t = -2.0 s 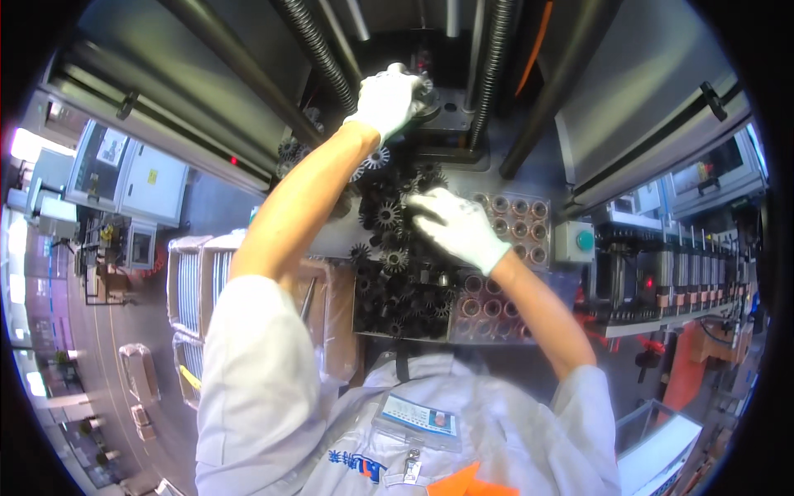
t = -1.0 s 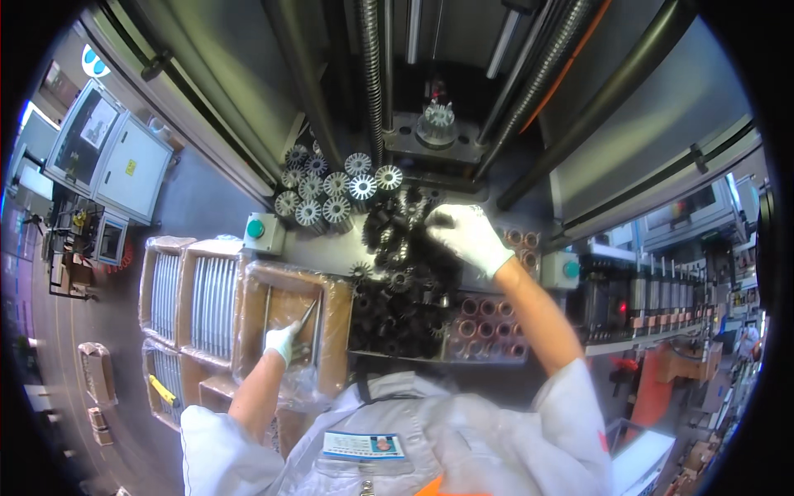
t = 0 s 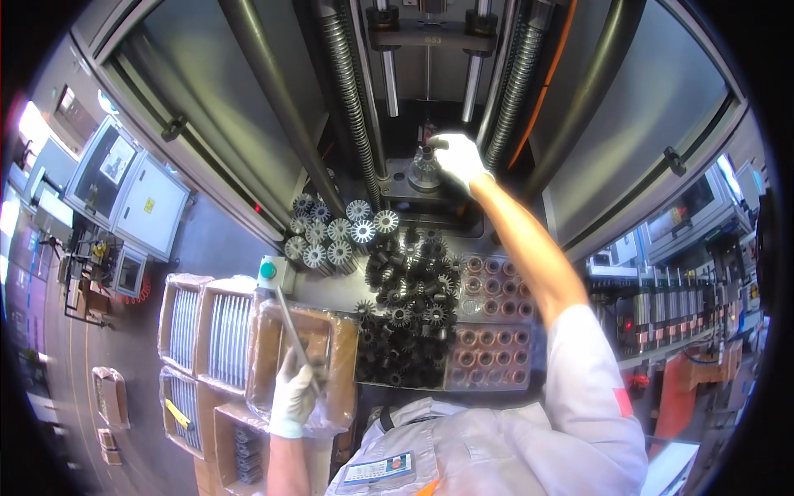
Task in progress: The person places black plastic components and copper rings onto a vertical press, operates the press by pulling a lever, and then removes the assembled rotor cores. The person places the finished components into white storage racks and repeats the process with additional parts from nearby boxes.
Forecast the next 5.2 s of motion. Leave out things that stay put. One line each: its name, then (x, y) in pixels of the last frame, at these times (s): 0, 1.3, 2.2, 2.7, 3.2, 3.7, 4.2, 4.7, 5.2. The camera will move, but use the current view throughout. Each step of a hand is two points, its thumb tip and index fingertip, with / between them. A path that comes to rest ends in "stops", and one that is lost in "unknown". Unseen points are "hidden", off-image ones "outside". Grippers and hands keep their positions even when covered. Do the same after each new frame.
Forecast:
steel shaft: (295, 341) (427, 79) (419, 35) hidden hidden hidden hidden hidden hidden
left hand: (309, 367)/(303, 343) (440, 85)/(437, 98) (558, 293)/(563, 277) (620, 329)/(630, 306) (675, 431)/(677, 409) (725, 346)/(717, 332) (714, 289)/(702, 287) (714, 293)/(709, 293) (732, 302)/(727, 296)
right hand: (437, 153)/(427, 141) (552, 371)/(553, 358) (536, 413)/(537, 404) (581, 469)/(582, 463) (645, 442)/(642, 438) (709, 372)/(707, 366) (732, 292)/(729, 285) (724, 289)/(720, 291) (733, 297)/(729, 294)

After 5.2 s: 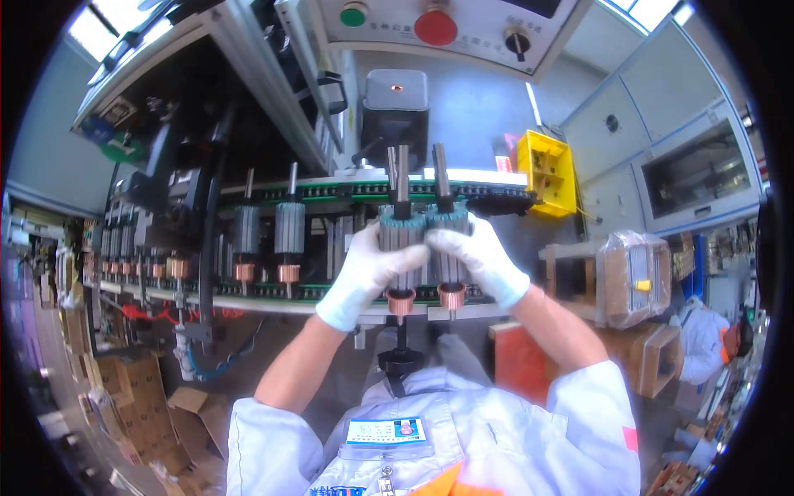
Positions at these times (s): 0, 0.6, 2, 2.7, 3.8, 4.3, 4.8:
bunch of four finished rotors: (423, 238) (375, 475) outside outside hidden hidden hidden
left hand: (424, 252)/(419, 228) outside/(370, 483) outside outside (142, 420)/(141, 414) (96, 287)/(95, 282) (97, 278)/(98, 272)
right hand: (431, 236)/(426, 222) (440, 485)/(367, 446) outside outside (144, 391)/(150, 385) (113, 323)/(118, 316) (91, 263)/(95, 257)

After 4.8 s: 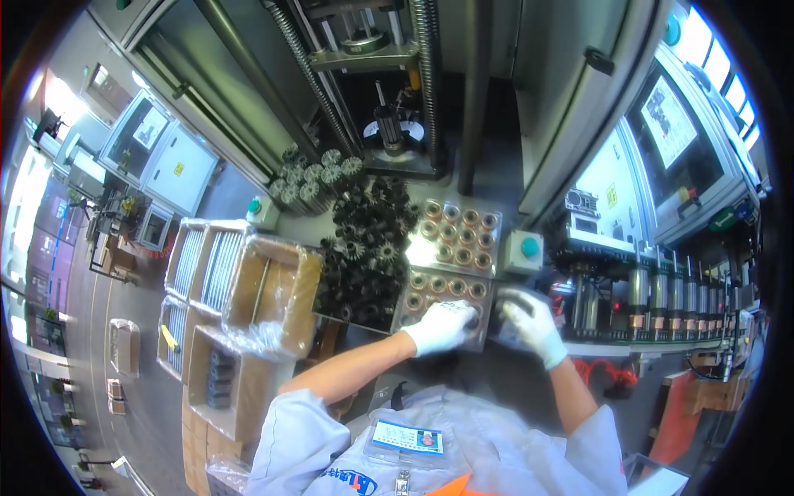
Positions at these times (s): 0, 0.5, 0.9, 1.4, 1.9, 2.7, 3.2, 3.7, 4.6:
slotted steel rotor core: (388, 125) (404, 119) (392, 135) (630, 290) (631, 285) hidden hidden hidden hidden
copper commutator ring: (471, 321) (328, 238) (368, 157) hidden hidden (391, 135) hidden hidden hidden
black plastic end cap: hidden hidden hidden hidden hidden (379, 212) (385, 196) (402, 109) (388, 111)
slotted steel rotor core: hidden (295, 188) (295, 188) (295, 188) (295, 188) (295, 188) (283, 186) (282, 194) (387, 85)
left hand: (474, 334)/(470, 322) (328, 250)/(333, 245) (370, 164)/(366, 158) (406, 142)/(405, 135) (397, 139)/(390, 130) (263, 188)/(264, 170) (302, 209)/(302, 190) (283, 215)/(274, 200) (393, 100)/(385, 84)
right hand: (505, 308)/(500, 294) (390, 133)/(415, 114) (378, 152)/(400, 135) (615, 291)/(638, 294) (617, 287)/(645, 278) (375, 224)/(374, 205) (375, 198)/(383, 191) (409, 110)/(405, 97) (417, 181)/(423, 168)

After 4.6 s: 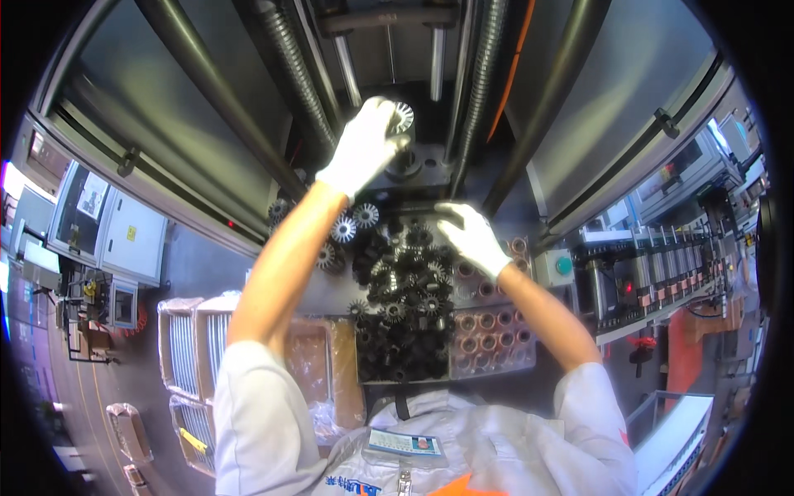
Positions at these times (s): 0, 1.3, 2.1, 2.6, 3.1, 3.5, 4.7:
slotted steel rotor core: (397, 123) (401, 151) stops
black plastic end cap: hidden (401, 254) (413, 169) (407, 126) (404, 138) hidden hidden
steel shaft: hidden (327, 358) (303, 365) (291, 300) (364, 150) (382, 60) hidden
left hand: (403, 140)/(393, 122) (335, 367)/(324, 362) (304, 390)/(307, 381) (313, 313)/(311, 304) (386, 183)/(385, 170) (404, 66)/(404, 71) (460, 359)/(460, 347)
right hand: (439, 225)/(438, 208) (403, 256)/(396, 249) (418, 177)/(413, 161) (412, 133)/(401, 124) (425, 155)/(407, 135) (509, 287)/(501, 270) (540, 329)/(538, 314)

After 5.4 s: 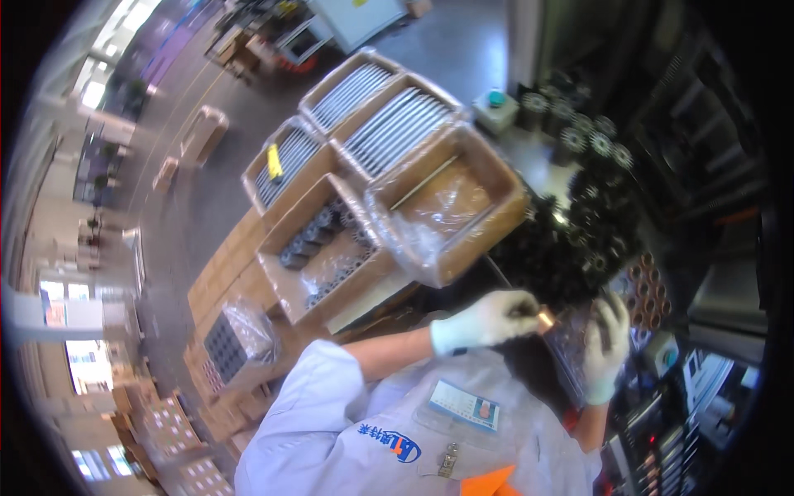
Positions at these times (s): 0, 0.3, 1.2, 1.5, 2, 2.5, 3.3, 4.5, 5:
copper commutator ring: (543, 320) (361, 297) (327, 296) (328, 296) (330, 295) (324, 292) (324, 284) (482, 280) (547, 253)
slotted steel rotor core: hidden (332, 214) (355, 224) (359, 239) (323, 203) (530, 141) hidden hidden hidden
slotted steel rotor core: hidden (314, 230) (314, 230) (314, 230) (314, 230) (314, 230) (330, 227) (541, 138) (541, 140)
left hand: (538, 324)/(537, 320) (363, 307)/(361, 297) (329, 306)/(325, 297) (331, 307)/(326, 298) (331, 306)/(325, 298) (326, 301)/(319, 296) (328, 296)/(317, 291) (478, 291)/(479, 280) (542, 257)/(545, 250)
right hand: (594, 325)/(597, 304) (352, 263)/(335, 243) (357, 234)/(355, 225) (364, 246)/(354, 242) (335, 216)/(322, 197) (543, 144)/(534, 123) (336, 243)/(330, 235) (542, 154)/(548, 134) (653, 150)/(675, 159)

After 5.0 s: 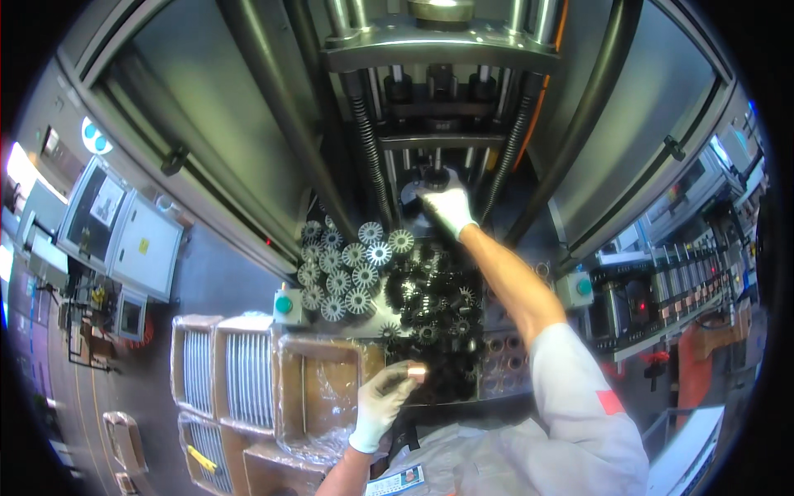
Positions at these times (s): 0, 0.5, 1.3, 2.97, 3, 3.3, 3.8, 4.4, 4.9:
slotted steel rotor core: (437, 182) (486, 273) (646, 285) hidden hidden hidden hidden hidden hidden
copper commutator ring: (417, 372) (418, 225) hidden hidden hidden hidden hidden hidden hidden
black plastic end cap: hidden hidden hidden (484, 301) (486, 302) (487, 288) (439, 167) (438, 178) hidden
slotted steel rotor core: (357, 301) hidden hidden (354, 302) (356, 301) (352, 310) (377, 264) (434, 148) (434, 175)
left hand: (415, 381)/(414, 370) (417, 228)/(411, 225) (429, 205)/(422, 192) (353, 318)/(356, 296) (352, 317)/(355, 296) (355, 328)/(358, 314) (377, 290)/(362, 274) (437, 165)/(430, 148) (436, 190)/(430, 164)
right hand: (415, 193)/(437, 171) (472, 292)/(480, 271) (638, 289)/(650, 280) (484, 299)/(479, 290) (484, 301)/(479, 293) (480, 292)/(474, 279) (450, 162)/(438, 150) (458, 314)/(455, 286) (463, 309)/(458, 300)

